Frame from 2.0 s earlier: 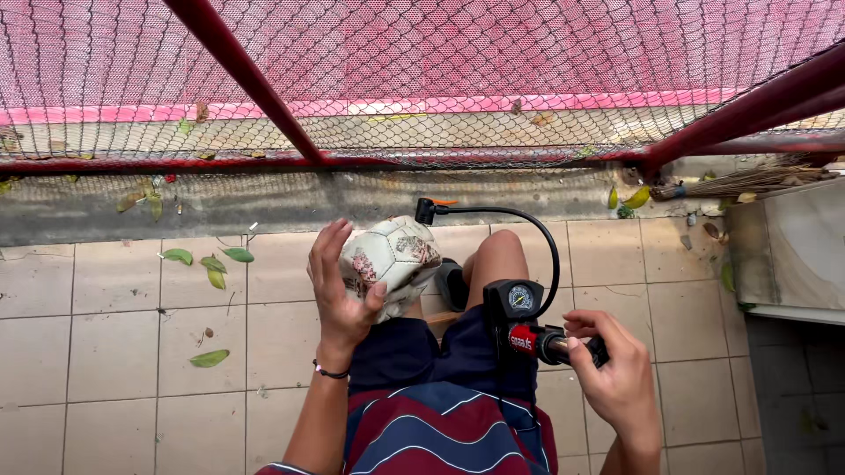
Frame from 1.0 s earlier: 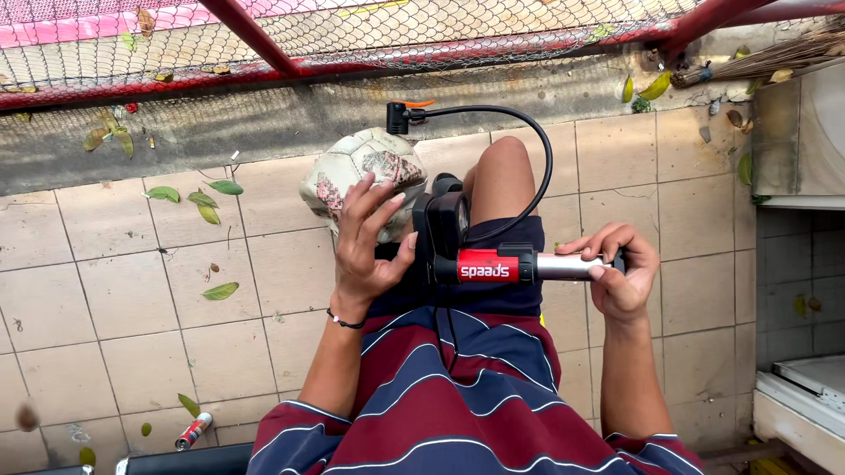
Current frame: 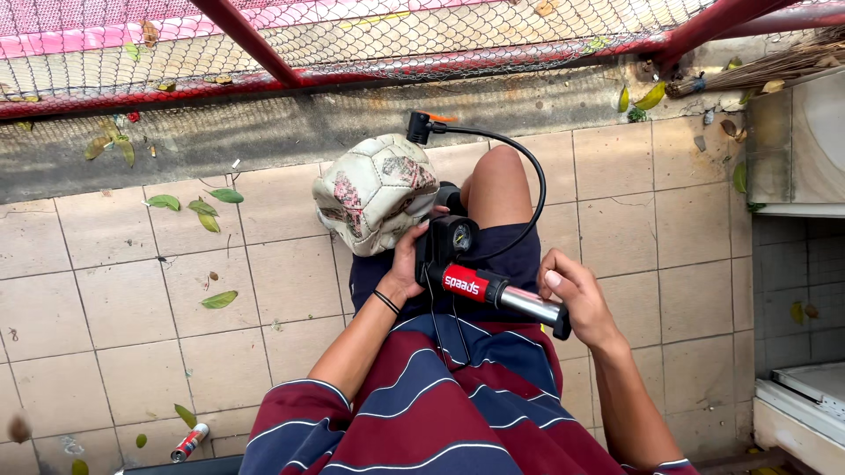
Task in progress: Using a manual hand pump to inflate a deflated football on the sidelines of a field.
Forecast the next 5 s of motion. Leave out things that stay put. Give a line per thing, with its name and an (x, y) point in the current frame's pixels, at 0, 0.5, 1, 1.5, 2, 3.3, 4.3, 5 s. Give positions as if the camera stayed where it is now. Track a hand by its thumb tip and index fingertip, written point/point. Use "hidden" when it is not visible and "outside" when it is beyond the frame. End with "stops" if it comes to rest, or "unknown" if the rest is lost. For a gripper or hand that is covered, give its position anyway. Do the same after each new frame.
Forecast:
deflated worn white football: (376, 193) (376, 193) (376, 193) (376, 193) (376, 193) (476, 143) (438, 214) (446, 211)
red and black air pump with hose: (473, 284) (461, 291) (459, 297) (466, 295) (498, 167) (473, 322) (444, 334) (445, 326)
left hand: (426, 224)/(447, 209) (440, 225)/(461, 214) (440, 240)/(456, 248) (435, 237)/(452, 224) (484, 116)/(451, 101) (438, 270)/(444, 254) (477, 238)/(459, 156) (472, 212)/(448, 172)
right hand: (547, 274)/(544, 290) (494, 335)/(492, 316) (486, 330)/(479, 301) (553, 284)/(498, 280) (508, 153)/(508, 151) (612, 151)/(582, 115) (491, 166)/(478, 186) (483, 162)/(496, 184)

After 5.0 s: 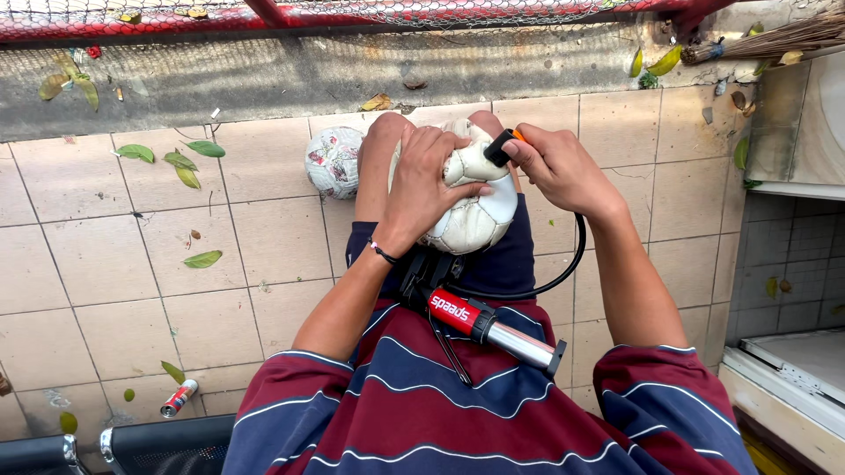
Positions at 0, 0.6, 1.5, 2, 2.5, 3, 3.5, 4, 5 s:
deflated worn white football: (465, 191) (463, 192) (478, 176) (437, 165) (442, 168) (423, 173) (431, 171) stops
red and black air pump with hose: (458, 314) (456, 306) (464, 323) (460, 323) (461, 313) (455, 310) (458, 308) (460, 293) (442, 291)
left hand: (493, 193)/(468, 147) (491, 197)/(470, 166) (510, 196)/(495, 143) (460, 194)/(438, 115) (466, 190)/(458, 126) (446, 190)/(435, 126) (461, 294)/(454, 248) (437, 260)/(427, 226) (362, 287)/(385, 234)
right hand: (510, 139)/(521, 163) (498, 169)/(520, 177) (519, 170)/(537, 168) (443, 181)/(469, 184) (453, 166)/(476, 170) (429, 165)/(448, 158) (577, 228)/(555, 225) (539, 301)/(546, 294) (566, 354)/(574, 311)

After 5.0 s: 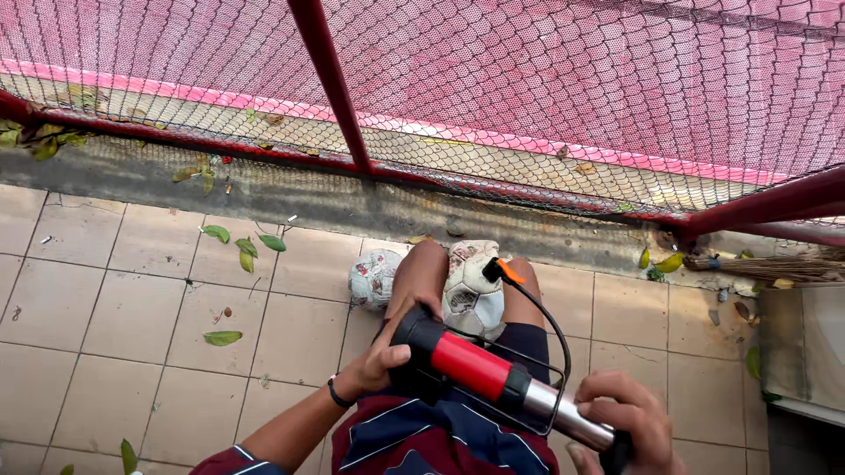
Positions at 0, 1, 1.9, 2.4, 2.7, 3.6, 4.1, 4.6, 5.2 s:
red and black air pump with hose: (475, 368) (489, 424) (479, 408) (476, 394) (475, 389) (450, 365) (448, 344) (466, 391) (465, 409)
left hand: (413, 347)/(435, 317) (444, 409)/(456, 398) (426, 374)/(448, 371) (427, 360)/(446, 361) (435, 363)/(459, 356) (439, 325)/(432, 326) (415, 307)/(420, 295) (407, 373)/(426, 356) (421, 376)/(444, 356)
right hand: (576, 446)/(585, 408) (601, 434)/(596, 449) (531, 447)/(534, 422) (528, 427)/(522, 414) (565, 417)/(522, 389) (524, 388)/(490, 375) (507, 351)/(487, 341) (579, 441)/(528, 395) outside/(529, 423)

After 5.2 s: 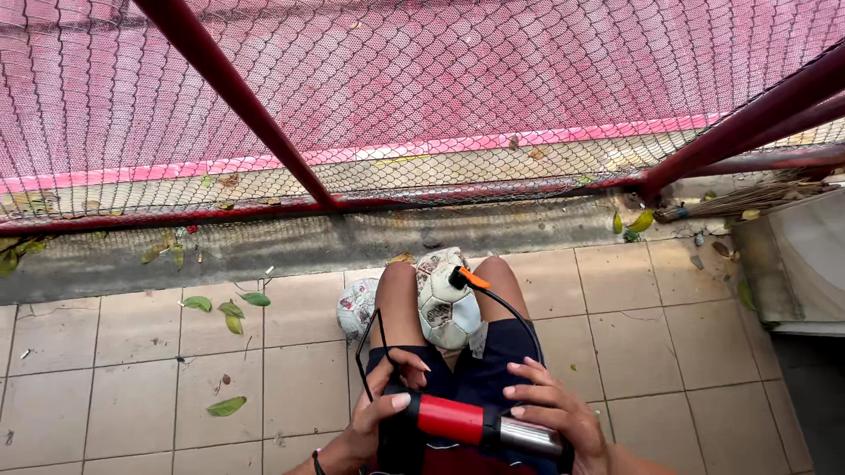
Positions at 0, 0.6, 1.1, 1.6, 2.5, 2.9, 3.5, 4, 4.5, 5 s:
red and black air pump with hose: (454, 421) (443, 399) (439, 401) (453, 391) (468, 413) (476, 408) (473, 420) (481, 413) (472, 394) (474, 394)
left hand: (405, 400)/(428, 374) (392, 379)/(417, 351) (377, 378)/(407, 356) (393, 390)/(415, 357) (403, 400)/(424, 377) (422, 390)/(436, 378) (424, 418)/(453, 412) (438, 404)/(444, 386) (423, 374)/(429, 370) (422, 375)/(428, 372)
right hand: (556, 466)/(517, 419) (553, 406)/(517, 371) (538, 376)/(514, 352) (563, 376)/(521, 322) (572, 415)/(512, 348) (552, 387)/(501, 333) (522, 433)/(508, 409) (516, 428)/(504, 382) (549, 377)/(498, 347) (542, 370)/(490, 348)

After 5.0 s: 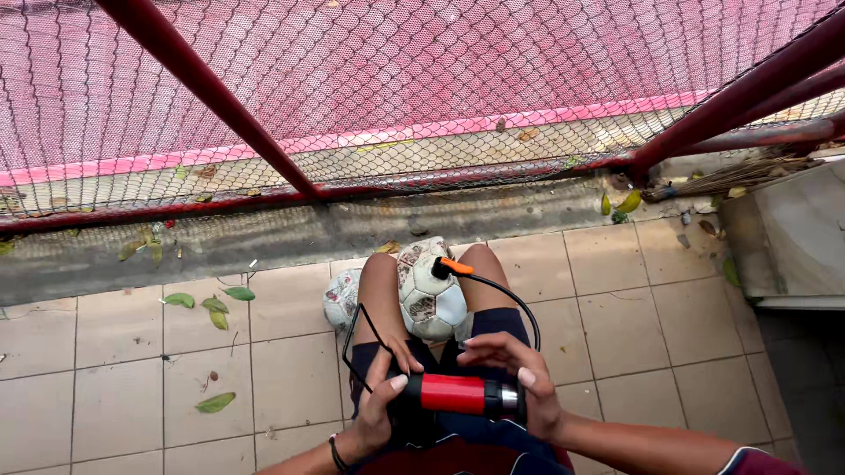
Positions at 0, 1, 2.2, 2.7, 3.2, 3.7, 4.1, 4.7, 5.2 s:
red and black air pump with hose: (453, 393) (451, 392) (460, 412) (454, 428) (446, 431) (458, 431) (444, 394) (469, 409) (470, 405)
left hand: (399, 376)/(406, 371) (401, 382)/(402, 373) (416, 412)/(414, 391) (408, 434)/(410, 413) (400, 438)/(411, 406) (415, 438)/(425, 405) (396, 391)/(409, 367) (419, 407)/(431, 375) (425, 405)/(435, 377)
right hand: (522, 368)/(470, 344) (541, 356)/(478, 347) (537, 396)/(481, 374) (526, 419)/(476, 410) (515, 432)/(467, 419) (528, 442)/(478, 421) (522, 372)/(470, 352) (538, 382)/(487, 368) (537, 381)/(484, 364)

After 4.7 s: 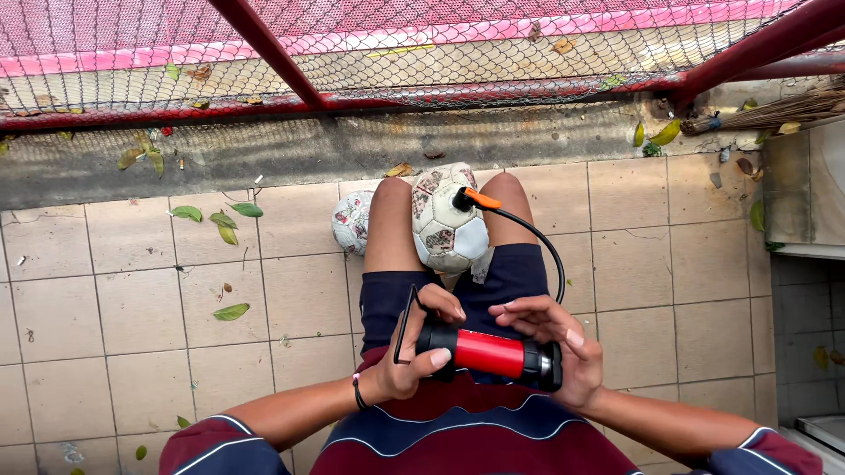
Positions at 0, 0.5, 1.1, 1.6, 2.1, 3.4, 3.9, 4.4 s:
red and black air pump with hose: (488, 354) (491, 350) (474, 343) (459, 352) (473, 358) (445, 310) (437, 290) (429, 298)
left hand: (438, 351)/(452, 318) (445, 349)/(456, 320) (423, 335)/(438, 302) (404, 342)/(421, 321) (415, 353)/(439, 325) (393, 270)/(423, 271) (373, 244)/(407, 262) (374, 248)/(407, 267)
right hand: (565, 332)/(508, 312) (565, 332)/(505, 308) (562, 330)/(498, 300) (548, 383)/(488, 337) (558, 412)/(502, 360) (517, 391)/(484, 327) (499, 334)/(462, 288) (462, 345)/(449, 297)

